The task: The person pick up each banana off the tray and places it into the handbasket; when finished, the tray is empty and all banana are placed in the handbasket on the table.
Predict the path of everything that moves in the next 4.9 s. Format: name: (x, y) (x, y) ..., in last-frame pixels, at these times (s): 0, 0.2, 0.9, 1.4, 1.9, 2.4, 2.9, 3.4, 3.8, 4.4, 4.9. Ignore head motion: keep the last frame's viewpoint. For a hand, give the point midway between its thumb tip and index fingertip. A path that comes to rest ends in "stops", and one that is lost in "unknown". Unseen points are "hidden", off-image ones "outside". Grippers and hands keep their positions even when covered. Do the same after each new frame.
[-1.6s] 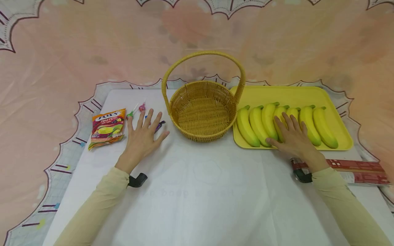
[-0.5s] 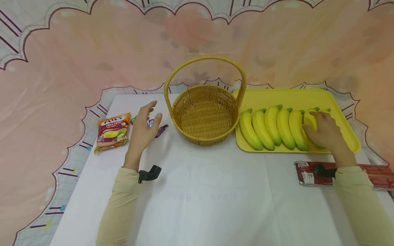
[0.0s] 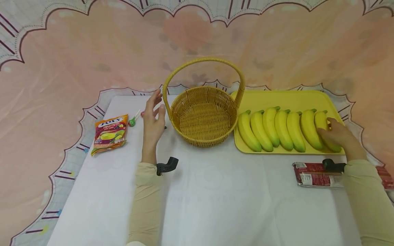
yellow banana: (323, 128) (322, 130) (310, 125) (286, 124) (254, 123) (215, 118) (191, 114) (182, 122) (186, 127) stops
left hand: (158, 98) (160, 98) (160, 97) (161, 98) (162, 97) (162, 99) (163, 99) (162, 92) (163, 87) stops
right hand: (320, 122) (319, 123) (309, 119) (285, 123) (253, 126) (216, 121) (191, 116) (179, 126) (191, 122) (270, 112) (309, 124)

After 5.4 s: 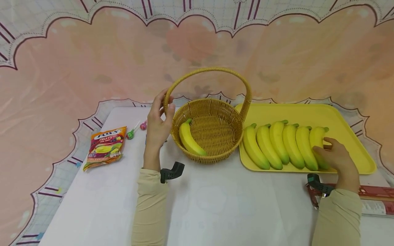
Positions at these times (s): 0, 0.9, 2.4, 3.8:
yellow banana: (318, 145) (303, 133) (215, 130) (200, 136)
right hand: (316, 141) (306, 128) (216, 132) (202, 126)

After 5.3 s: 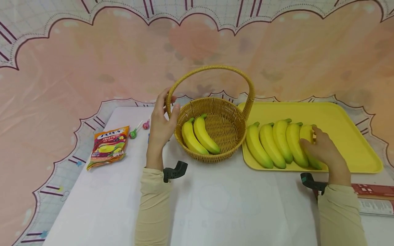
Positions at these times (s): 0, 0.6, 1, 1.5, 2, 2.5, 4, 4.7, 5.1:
yellow banana: (307, 144) (297, 139) (281, 139) (260, 138) (241, 137) (222, 125) (214, 134) stops
right hand: (303, 133) (294, 132) (279, 133) (259, 140) (237, 135) (216, 118) (225, 118) (276, 129) (290, 133)

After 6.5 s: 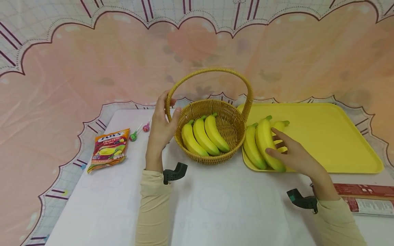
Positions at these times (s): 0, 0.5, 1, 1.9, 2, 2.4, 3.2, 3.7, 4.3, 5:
yellow banana: (265, 143) (242, 144) (218, 132) (189, 136) stops
yellow banana: (279, 128) (279, 128) (279, 128) (279, 128) (279, 128) (279, 128) (279, 128) (279, 128) (277, 139) (271, 142)
right hand: (265, 138) (241, 142) (214, 127) (184, 133) (183, 132) (182, 129) (214, 125) (258, 128) (273, 133) (270, 134)

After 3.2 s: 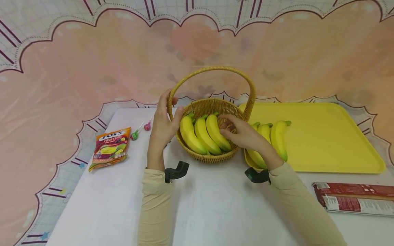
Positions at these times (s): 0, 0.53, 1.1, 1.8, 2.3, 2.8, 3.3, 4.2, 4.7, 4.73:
yellow banana: (278, 140) (278, 140) (282, 137) (276, 141) (266, 143) (250, 141) (232, 141) (202, 128) (198, 131) (198, 131)
right hand: (216, 124) (260, 128) (275, 133) (272, 133) (263, 138) (246, 136) (227, 136) (197, 122) stops

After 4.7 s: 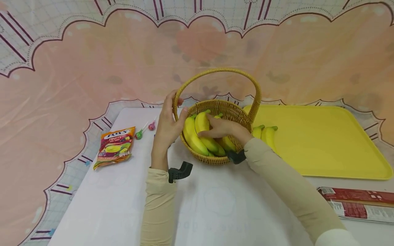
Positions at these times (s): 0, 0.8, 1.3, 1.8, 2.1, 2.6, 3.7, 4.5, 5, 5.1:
yellow banana: (268, 137) (268, 137) (268, 137) (269, 147) (269, 147) (265, 149) (245, 142) (222, 125) (217, 130) (216, 130)
right hand: (200, 122) (239, 122) (261, 133) (265, 139) (265, 139) (264, 140) (242, 134) (219, 113) (212, 116) (210, 116)

